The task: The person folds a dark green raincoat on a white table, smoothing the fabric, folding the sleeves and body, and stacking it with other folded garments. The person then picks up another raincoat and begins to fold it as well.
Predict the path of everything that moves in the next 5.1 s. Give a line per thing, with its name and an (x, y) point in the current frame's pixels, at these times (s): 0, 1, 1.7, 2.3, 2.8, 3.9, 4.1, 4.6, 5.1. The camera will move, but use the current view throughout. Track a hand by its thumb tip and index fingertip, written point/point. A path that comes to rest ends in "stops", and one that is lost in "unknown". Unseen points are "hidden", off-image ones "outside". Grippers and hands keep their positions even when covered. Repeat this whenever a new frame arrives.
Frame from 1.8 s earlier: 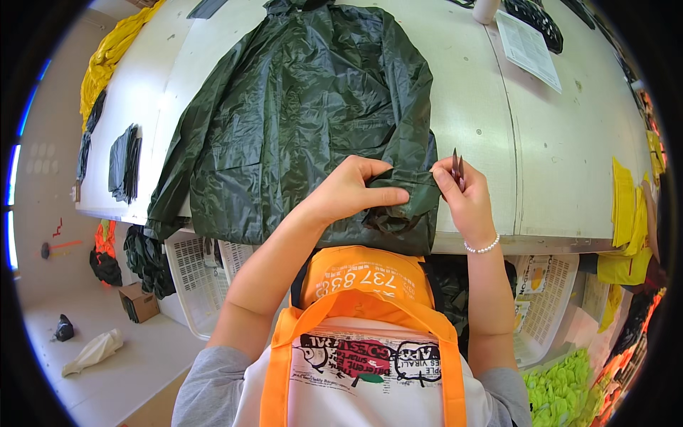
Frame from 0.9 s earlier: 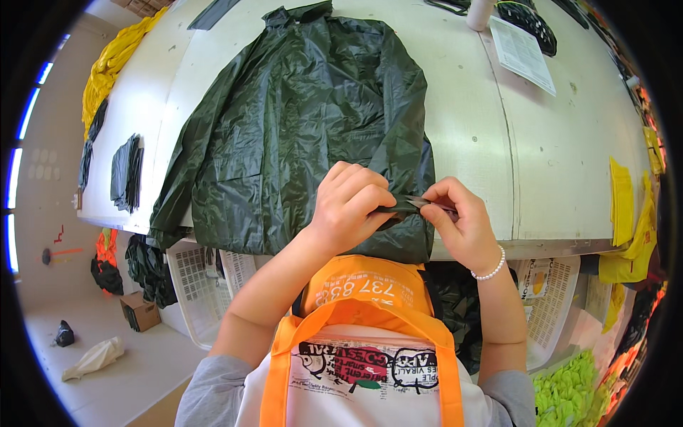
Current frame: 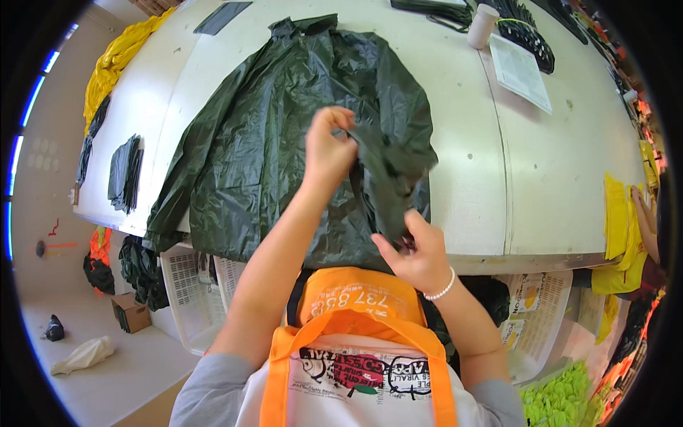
dark green raincoat: (293, 144) (307, 150) (310, 148) (301, 151) (286, 161) (273, 168) (281, 165) (298, 156) (310, 153)
small pink thread snips: (407, 244) (459, 261) (415, 298) (472, 188) (531, 153) (525, 151) (522, 149) (493, 170) (508, 205)
left hand: (359, 135)/(352, 125) (392, 218)/(407, 200) (375, 225)/(386, 212) (397, 183)/(390, 161) (412, 156)/(407, 112) (431, 158)/(428, 142) (418, 228)/(416, 205) (406, 201)/(389, 218) (447, 208)/(428, 219)
right hand: (375, 239)/(407, 239) (445, 252)/(455, 245) (395, 296)/(416, 278) (457, 181)/(449, 191) (507, 159)/(504, 167) (473, 158)/(468, 161) (475, 168)/(480, 169) (492, 171)/(488, 171) (451, 243)/(454, 256)

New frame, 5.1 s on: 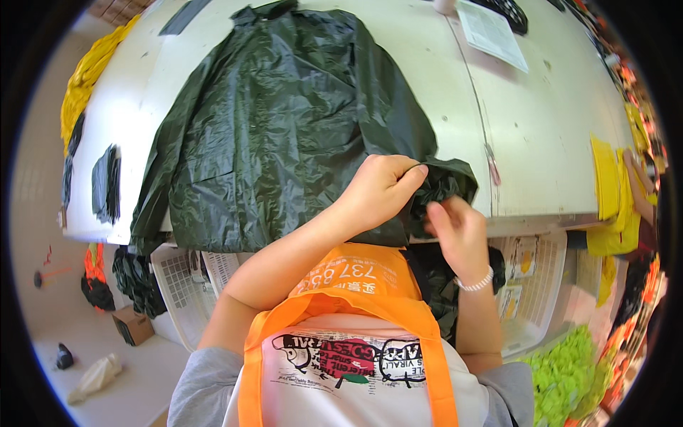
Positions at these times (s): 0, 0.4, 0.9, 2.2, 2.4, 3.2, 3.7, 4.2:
dark green raincoat: (272, 128) (305, 131) (295, 134) (261, 128) (268, 105) (261, 142) (247, 171) (225, 189)
small pink thread snips: (492, 165) (492, 165) (492, 165) (492, 165) (492, 165) (501, 158) (401, 201) (251, 266)
left hand: (422, 168)/(403, 182) (415, 150)/(430, 171) (433, 252)/(438, 239) (256, 239)/(236, 213) (254, 172)/(236, 150) (268, 199)/(244, 179) (249, 266)/(254, 273) (244, 264)/(248, 267)
right hand: (432, 205)/(437, 220) (477, 211)/(467, 222) (462, 203)/(432, 224) (358, 246)/(371, 217) (348, 171)/(361, 139) (504, 163)/(510, 160) (342, 230)/(347, 222) (255, 271)/(255, 259)

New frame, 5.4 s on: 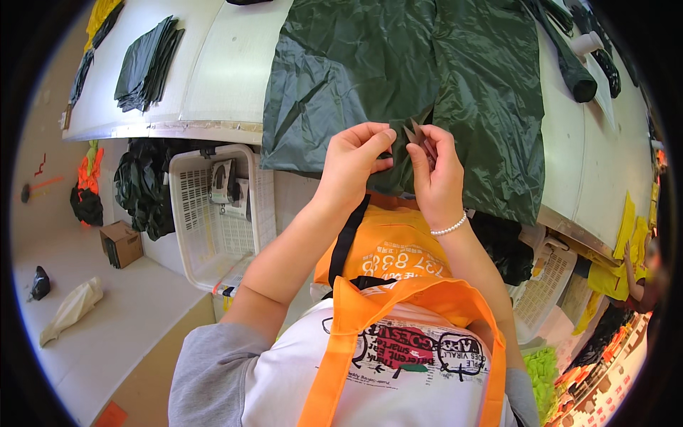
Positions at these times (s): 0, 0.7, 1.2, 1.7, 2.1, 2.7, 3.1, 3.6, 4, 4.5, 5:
dark green raincoat: (406, 75) (411, 78) (417, 82) (438, 78) (445, 79) (451, 87) (468, 73) (418, 56) (422, 45) (453, 35) (445, 162)
small pink thread snips: (420, 141) (452, 149) (483, 186) (517, 168) (543, 188) (565, 207) hidden hidden hidden (601, 152) (601, 152)
left hand: (389, 130)/(393, 131) (386, 135)/(387, 134) (413, 171)/(423, 143) (480, 144)/(474, 138) (498, 159)/(494, 149) (579, 92)/(577, 93) (540, 130)/(534, 128) (347, 269)/(342, 271) (340, 164)/(334, 162) (509, 73)/(517, 69) unknown
right hand: (411, 145)/(422, 132) (430, 149)/(447, 137) (472, 177)/(474, 181) (506, 162)/(510, 157) (521, 166)/(526, 162) (560, 211)/(563, 196) (533, 243)/(525, 231) (591, 171)/(594, 174) (591, 134)/(588, 127) (501, 117)/(489, 113) (526, 259)/(522, 252)

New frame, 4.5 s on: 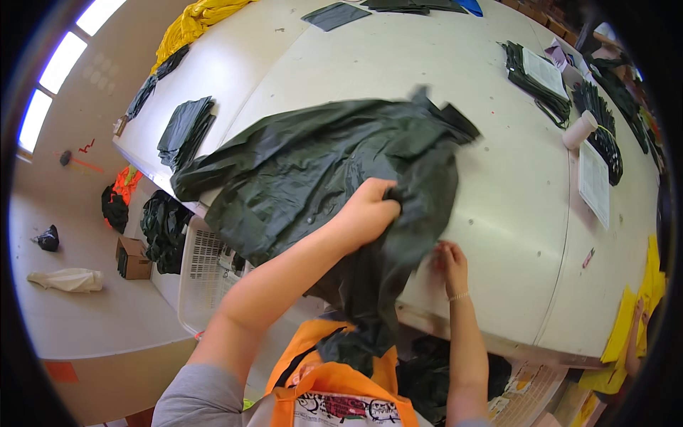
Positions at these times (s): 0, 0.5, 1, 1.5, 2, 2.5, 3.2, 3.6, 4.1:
dark green raincoat: (341, 187) (326, 295) outside (267, 160) (304, 176) (294, 172) (320, 168) (369, 201) (361, 201)
left hand: (400, 215)/(419, 207) (92, 370)/(121, 368) (154, 320)/(136, 304) (171, 263)/(175, 255) (214, 179)/(201, 178) (221, 150)/(217, 137) (210, 168)/(202, 154) (194, 225)/(200, 234) (179, 223)/(186, 234)
right hand: (446, 244)/(438, 240) (455, 384)/(457, 377) unknown

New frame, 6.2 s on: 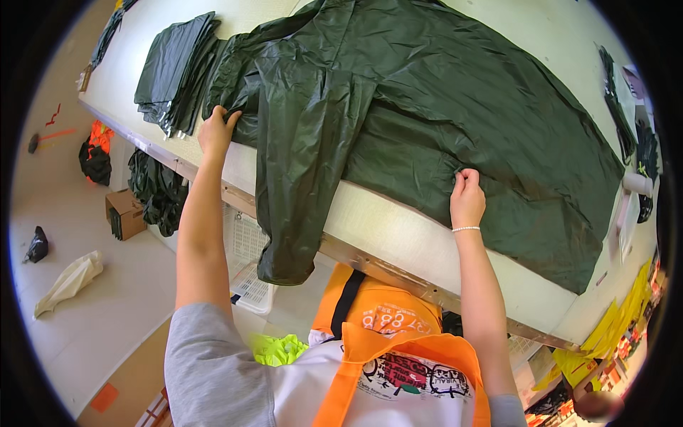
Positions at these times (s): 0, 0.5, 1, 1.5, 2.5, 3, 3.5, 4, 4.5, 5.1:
dark green raincoat: (416, 117) (394, 119) (393, 127) (421, 130) (450, 133) (444, 145) (441, 133) (489, 157) (448, 205) (428, 181)
left hand: (240, 112)/(223, 114) (228, 128)/(224, 122) (236, 114)/(228, 112) (230, 118)/(230, 92) (269, 140)/(258, 110) (329, 113)/(318, 91) (322, 28)/outside (278, 20)/(247, 32) (259, 171)/(253, 161) (310, 178)/(307, 166)
right hand: (457, 173)/(462, 176) (350, 284)/(354, 272) (391, 263)/(411, 285) (558, 214)/(567, 216) (531, 238)/(554, 216) (549, 233)/(555, 230) (560, 134)/(562, 109) (587, 182)/(591, 162) (522, 288)/(532, 261) (498, 256)/(508, 231)

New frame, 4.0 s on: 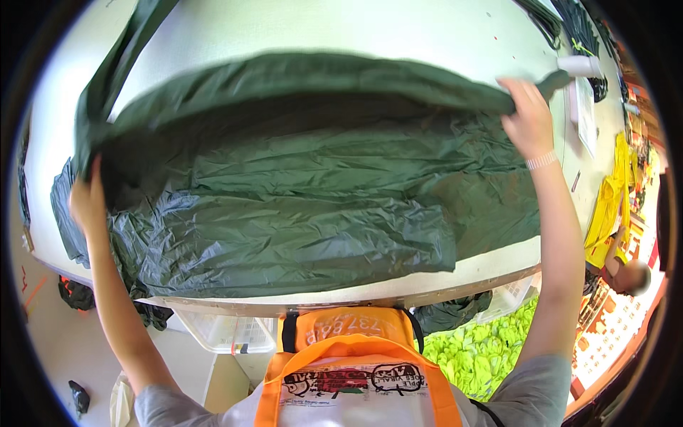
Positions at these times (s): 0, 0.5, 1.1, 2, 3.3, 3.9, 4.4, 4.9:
dark green raincoat: (331, 176) (340, 220) (312, 200) (222, 231) (294, 239) (287, 304) (347, 169) (347, 169)
left hand: (97, 159)/(90, 178) (177, 269)/(168, 264) (213, 256)/(202, 251) (161, 248)/(146, 239) (152, 231)/(152, 218) (117, 219)/(97, 211) (226, 207)/(172, 199) (189, 177)/(160, 162)
right hand: (508, 109)/(502, 83) (478, 247)/(475, 218) (418, 251)/(411, 228) (184, 51)/(187, 31) (442, 309)/(446, 308) (596, 322)/(598, 304) (538, 215)/(563, 202) (486, 207)/(507, 186)

